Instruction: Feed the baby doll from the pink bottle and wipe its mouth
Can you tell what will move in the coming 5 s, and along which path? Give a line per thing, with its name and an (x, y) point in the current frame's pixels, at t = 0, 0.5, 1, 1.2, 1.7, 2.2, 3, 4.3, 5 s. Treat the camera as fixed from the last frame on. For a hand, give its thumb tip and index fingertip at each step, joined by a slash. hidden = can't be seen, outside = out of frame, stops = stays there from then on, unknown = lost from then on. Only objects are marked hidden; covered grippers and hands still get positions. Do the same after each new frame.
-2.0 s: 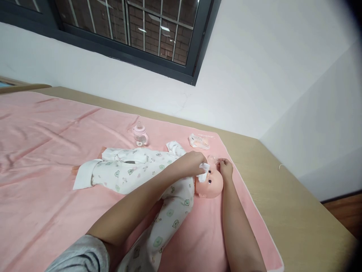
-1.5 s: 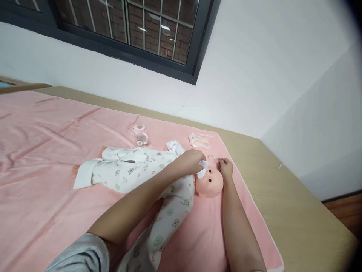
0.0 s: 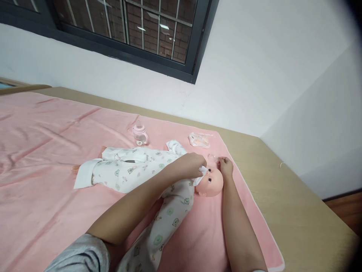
white tissue wipe: (202, 172) (200, 170) (200, 167) (201, 165) (202, 165) (203, 166) (205, 169) (201, 171) (201, 166)
left hand: (196, 173)/(198, 175) (195, 171)/(196, 173) (194, 168)/(199, 169) (194, 168)/(198, 170) (196, 166)/(198, 170) (197, 165)/(198, 169) (200, 169)/(200, 172) (195, 172)/(195, 174) (193, 168)/(198, 170)

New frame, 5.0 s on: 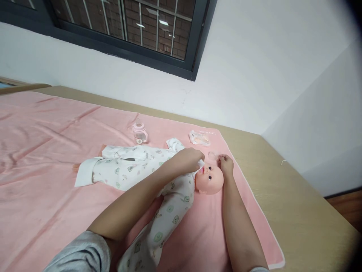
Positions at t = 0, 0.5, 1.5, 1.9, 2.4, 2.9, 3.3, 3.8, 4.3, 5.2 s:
white tissue wipe: (201, 164) (203, 163) (205, 165) (206, 166) (206, 167) (205, 153) (198, 141) (192, 147) (214, 141) (200, 135)
left hand: (193, 166)/(198, 168) (197, 164)/(198, 168) (198, 165)/(202, 170) (199, 166)/(203, 171) (200, 166)/(204, 171) (196, 150)/(204, 154) (188, 142)/(194, 147) (188, 141)/(191, 146) (166, 121)/(170, 123) (127, 109)/(129, 108)
right hand: (221, 158)/(219, 157) (221, 158)/(219, 157) (221, 158)/(219, 157) (221, 158)/(219, 157) (221, 158)/(219, 157) (224, 153)/(221, 152) (211, 149)/(205, 149) (203, 149)/(196, 147) (220, 141)/(220, 138) (214, 140)/(212, 139)

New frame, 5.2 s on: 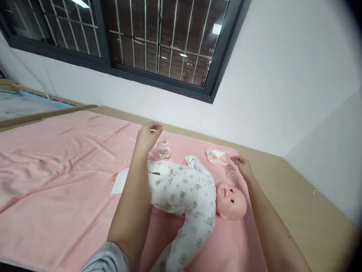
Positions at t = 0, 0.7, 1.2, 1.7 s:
pink baby bottle: (163, 148) (164, 148) (161, 149) (173, 140)
clear bottle cap: (232, 176) (231, 176) (235, 175) (239, 174)
left hand: (162, 130)/(162, 128) (165, 153)/(163, 140) (164, 154)/(158, 143) (174, 145)/(172, 132)
right hand: (233, 160)/(232, 158) (233, 172)/(232, 170) unknown

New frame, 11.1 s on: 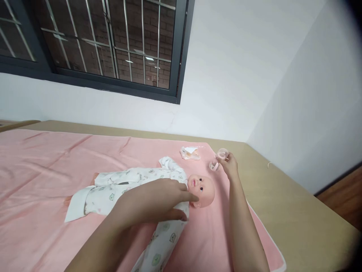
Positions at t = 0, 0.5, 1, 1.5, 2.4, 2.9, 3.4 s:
pink baby bottle: (217, 162) (195, 155) (187, 155) (182, 152) (166, 143) (141, 147) (130, 156)
clear bottle cap: (223, 154) (204, 143) (196, 149) (195, 152) (234, 140) hidden hidden
left hand: (181, 213)/(196, 201) (183, 167)/(188, 147) (182, 165)/(188, 135) (176, 160)/(189, 140) (165, 150)/(167, 130) (147, 150)/(139, 139) (129, 163)/(128, 149)
right hand: (217, 157)/(222, 153) (199, 151)/(205, 133) (186, 161)/(195, 140) (187, 162)/(198, 145) (223, 146)/(239, 131) unknown

